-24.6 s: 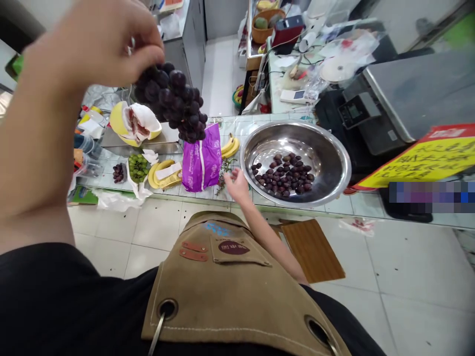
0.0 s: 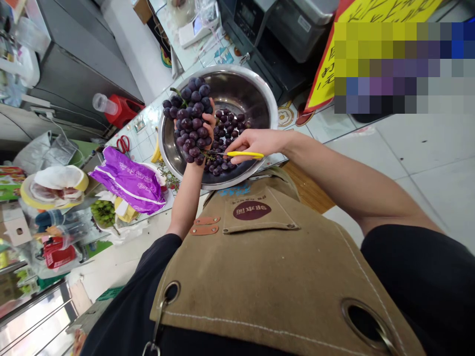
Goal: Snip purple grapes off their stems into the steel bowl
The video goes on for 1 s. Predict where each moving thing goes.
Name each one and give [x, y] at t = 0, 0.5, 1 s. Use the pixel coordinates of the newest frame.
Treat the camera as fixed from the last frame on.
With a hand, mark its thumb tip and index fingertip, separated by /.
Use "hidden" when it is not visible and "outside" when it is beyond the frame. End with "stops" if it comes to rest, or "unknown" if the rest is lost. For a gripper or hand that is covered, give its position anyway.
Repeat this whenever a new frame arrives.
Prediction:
right hand: [228, 165]/[224, 163] [231, 164]/[230, 164] [234, 170]/[235, 163]

